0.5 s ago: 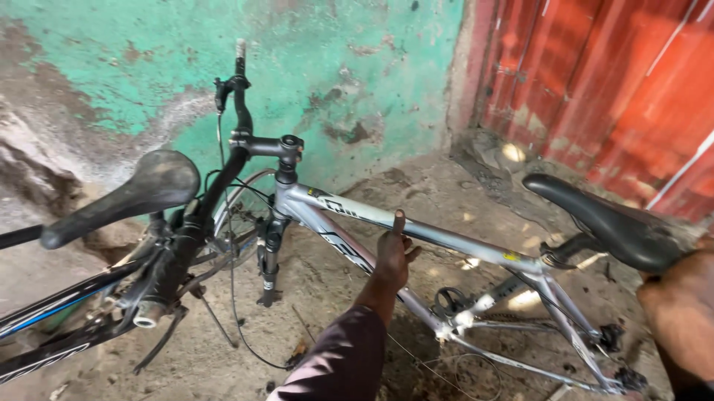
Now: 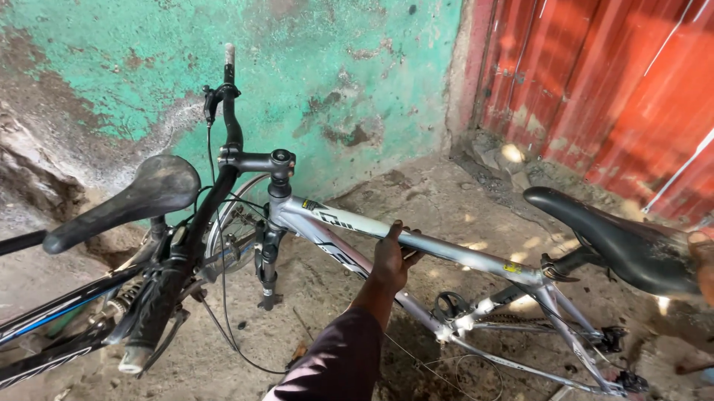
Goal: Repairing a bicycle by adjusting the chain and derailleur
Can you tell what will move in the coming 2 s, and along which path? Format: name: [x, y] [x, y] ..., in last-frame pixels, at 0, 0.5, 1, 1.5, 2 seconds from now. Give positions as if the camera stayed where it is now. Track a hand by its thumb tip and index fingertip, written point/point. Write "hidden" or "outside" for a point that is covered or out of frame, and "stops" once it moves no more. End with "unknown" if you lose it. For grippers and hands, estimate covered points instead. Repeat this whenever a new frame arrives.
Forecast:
silver bicycle frame with black saddle: [413, 241] [408, 248] [403, 250] [393, 244] [401, 241]
left hand: [398, 221]/[405, 230] [393, 225]/[399, 260] [391, 229]/[391, 260] [384, 227]/[380, 250] [378, 239]/[374, 259]

